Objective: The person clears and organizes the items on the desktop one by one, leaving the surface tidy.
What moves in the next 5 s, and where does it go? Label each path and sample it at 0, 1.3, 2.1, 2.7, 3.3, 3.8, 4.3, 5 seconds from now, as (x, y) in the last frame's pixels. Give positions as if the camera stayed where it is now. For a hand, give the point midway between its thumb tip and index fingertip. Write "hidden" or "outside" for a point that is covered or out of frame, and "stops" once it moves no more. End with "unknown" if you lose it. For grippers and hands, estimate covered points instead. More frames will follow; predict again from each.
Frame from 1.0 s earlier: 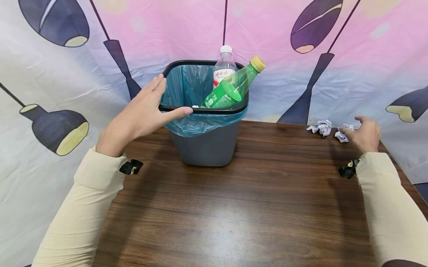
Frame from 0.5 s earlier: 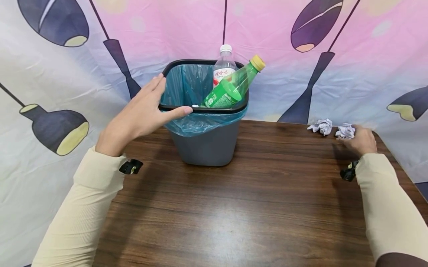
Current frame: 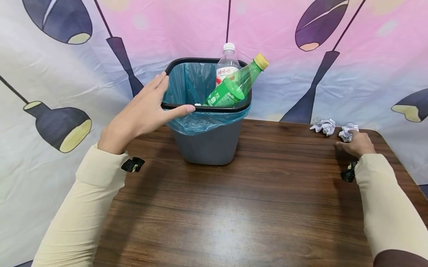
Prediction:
crumpled white paper ball: (348, 133) (344, 142) (355, 126) (355, 92) (349, 47) (350, 14) (315, 3) (263, 7)
right hand: (341, 136) (342, 144) (349, 129) (348, 92) (346, 55) (345, 26) (316, 4) (260, 18)

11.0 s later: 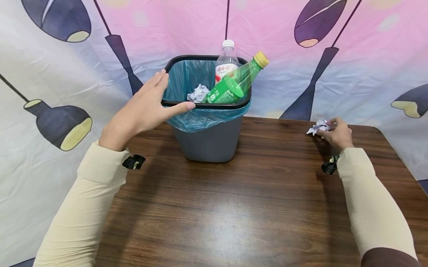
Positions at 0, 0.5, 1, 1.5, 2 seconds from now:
crumpled white paper ball: (320, 128) (324, 116) (329, 97) (326, 74) (324, 47)
right hand: (319, 126) (323, 117) (328, 99) (327, 77) (327, 50)

